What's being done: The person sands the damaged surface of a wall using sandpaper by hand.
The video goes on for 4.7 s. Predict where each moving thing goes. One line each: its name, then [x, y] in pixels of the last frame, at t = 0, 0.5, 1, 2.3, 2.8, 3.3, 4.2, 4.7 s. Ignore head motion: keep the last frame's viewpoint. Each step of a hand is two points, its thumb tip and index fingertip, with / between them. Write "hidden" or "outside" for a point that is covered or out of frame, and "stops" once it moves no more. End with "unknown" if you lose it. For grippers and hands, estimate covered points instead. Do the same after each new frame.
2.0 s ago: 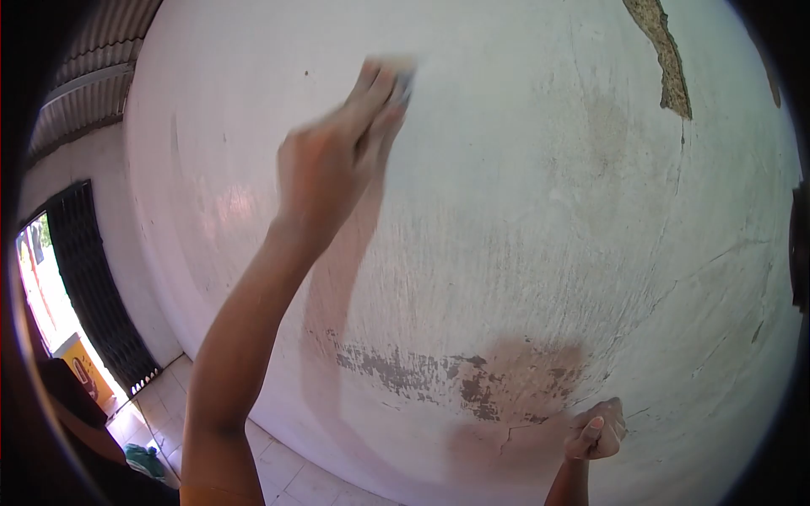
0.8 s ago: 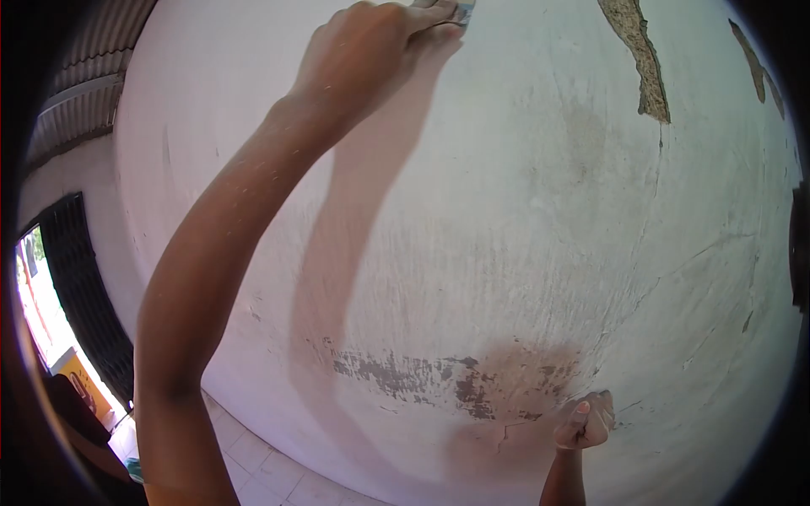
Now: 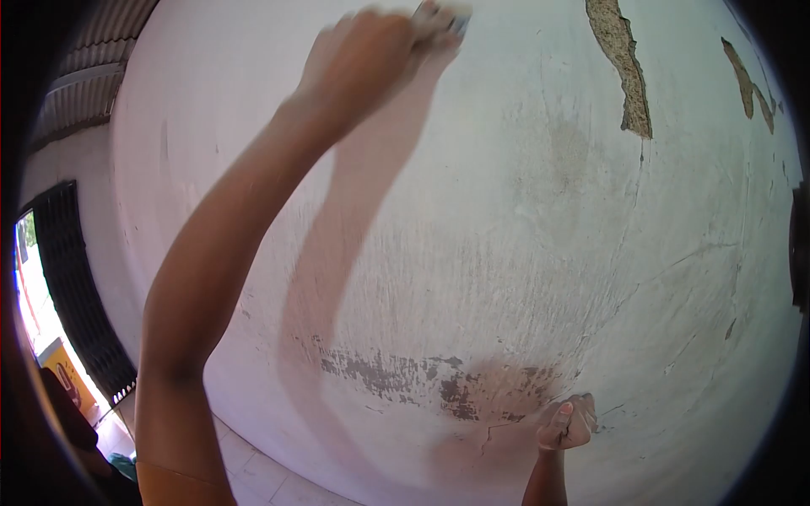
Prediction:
folded piece of sandpaper: [451, 22] [444, 57] [397, 174] [358, 132] [324, 50] [354, 150] [389, 187] [292, 66]
left hand: [413, 70]/[420, 48] [429, 112]/[430, 75] [390, 188]/[389, 147] [351, 159]/[343, 121] [336, 95]/[323, 89] [355, 193]/[354, 153] [352, 200]/[366, 147] [301, 107]/[295, 85]

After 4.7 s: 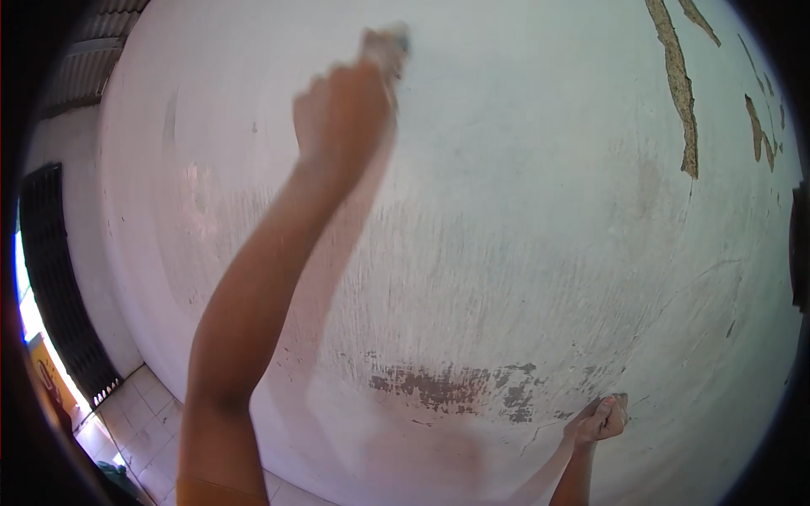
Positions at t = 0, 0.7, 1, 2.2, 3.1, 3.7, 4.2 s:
folded piece of sandpaper: [391, 43] [407, 377] [445, 450] [482, 60] [436, 181] [433, 40] [422, 192]
left hand: [398, 92]/[386, 66] [396, 389]/[417, 374] [424, 452]/[438, 465] [220, 331]/[221, 312] [227, 323]/[235, 317] [229, 326]/[239, 320] [231, 329]/[240, 322]
right hand: [612, 395]/[600, 413] [557, 430]/[544, 436] [449, 470]/[455, 443] [468, 108]/[475, 77] [410, 188]/[423, 147] [414, 93]/[425, 57] [396, 202]/[414, 163]

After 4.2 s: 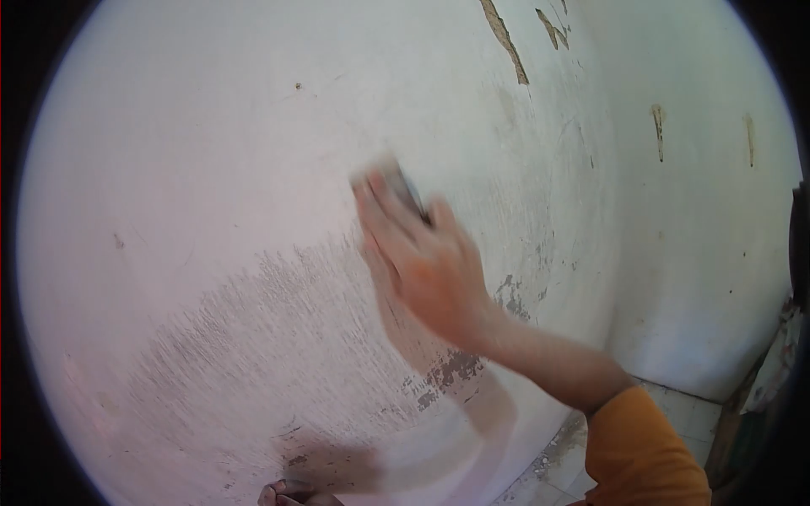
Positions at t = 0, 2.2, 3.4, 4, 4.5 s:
folded piece of sandpaper: [390, 187] [406, 13] [533, 102] [395, 198] [398, 377]
left hand: [276, 503]/[271, 489] [287, 492]/[289, 491] [439, 180]/[445, 121] [191, 405]/[170, 356] [123, 422]/[99, 379]
right hand: [365, 214]/[362, 166] [401, 58]/[399, 39] [531, 117]/[535, 94] [395, 252]/[372, 212] [404, 407]/[385, 382]

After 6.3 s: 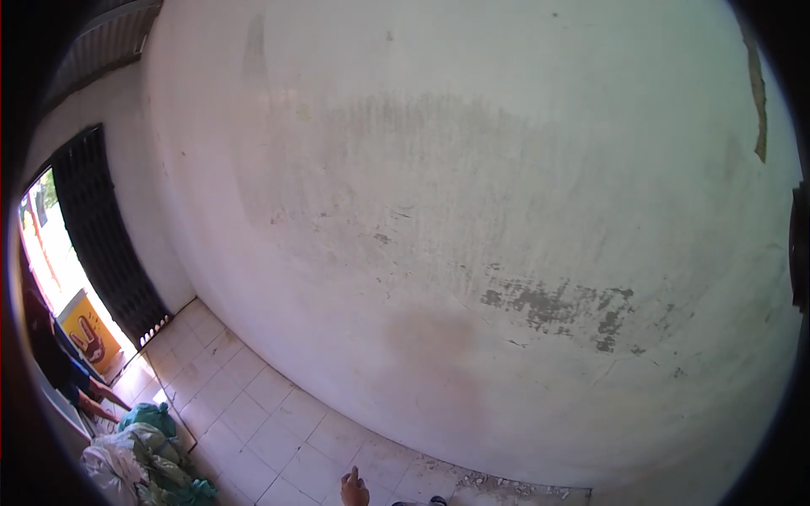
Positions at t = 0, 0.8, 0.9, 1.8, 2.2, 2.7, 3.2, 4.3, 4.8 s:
folded piece of sandpaper: [353, 474] [577, 56] [579, 86] [557, 133] [557, 122] [564, 40] [557, 79] [541, 22] [550, 34]
left hand: [364, 478]/[354, 467] [567, 86]/[578, 52] [576, 117]/[578, 80] [551, 153]/[558, 127] [551, 138]/[561, 112] [559, 77]/[562, 46] [558, 106]/[559, 74] [537, 49]/[534, 21] [556, 77]/[555, 50]
right hand: [457, 483]/[468, 480] [687, 387]/[675, 398] [724, 350]/[709, 362] [732, 304]/[717, 324] [743, 293]/[729, 314] [753, 210]/[751, 241] [757, 218]/[748, 246] [754, 222]/[745, 248] [750, 218]/[742, 248]

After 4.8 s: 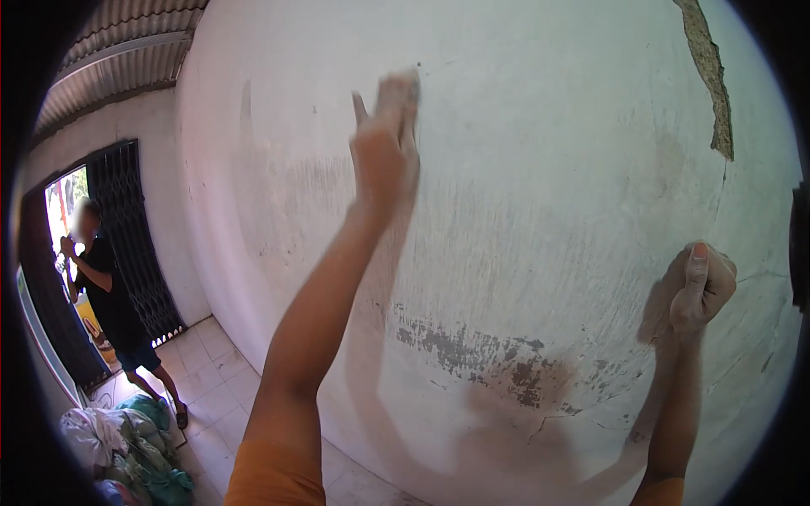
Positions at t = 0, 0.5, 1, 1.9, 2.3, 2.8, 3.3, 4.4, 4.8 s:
folded piece of sandpaper: [404, 87] [426, 133] [424, 130] [387, 68] [399, 70] [448, 129] [416, 106] [427, 165] [443, 168]
left hand: [415, 127]/[414, 101] [422, 158]/[429, 125] [415, 151]/[420, 116] [399, 95]/[390, 70] [407, 84]/[394, 67] [447, 154]/[445, 124] [413, 127]/[404, 93] [421, 179]/[430, 145] [440, 187]/[448, 151]
right hand: [698, 241]/[694, 286] [692, 240]/[691, 284] [688, 239]/[693, 281] [687, 235]/[685, 286] [691, 240]/[687, 286] [668, 234]/[672, 280] [649, 247]/[658, 285] [678, 365]/[686, 383] [680, 337]/[691, 351]

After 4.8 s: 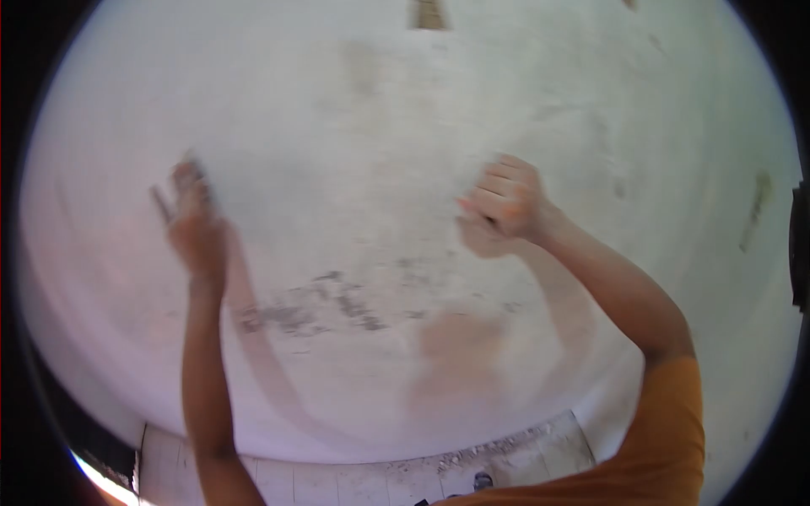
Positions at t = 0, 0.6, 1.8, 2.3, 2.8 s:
folded piece of sandpaper: [194, 175] [114, 137] [106, 167] [109, 161] [120, 158]
left hand: [198, 190]/[191, 159] [124, 150]/[117, 130] [117, 182]/[106, 167] [128, 171]/[117, 161] [128, 170]/[117, 153]

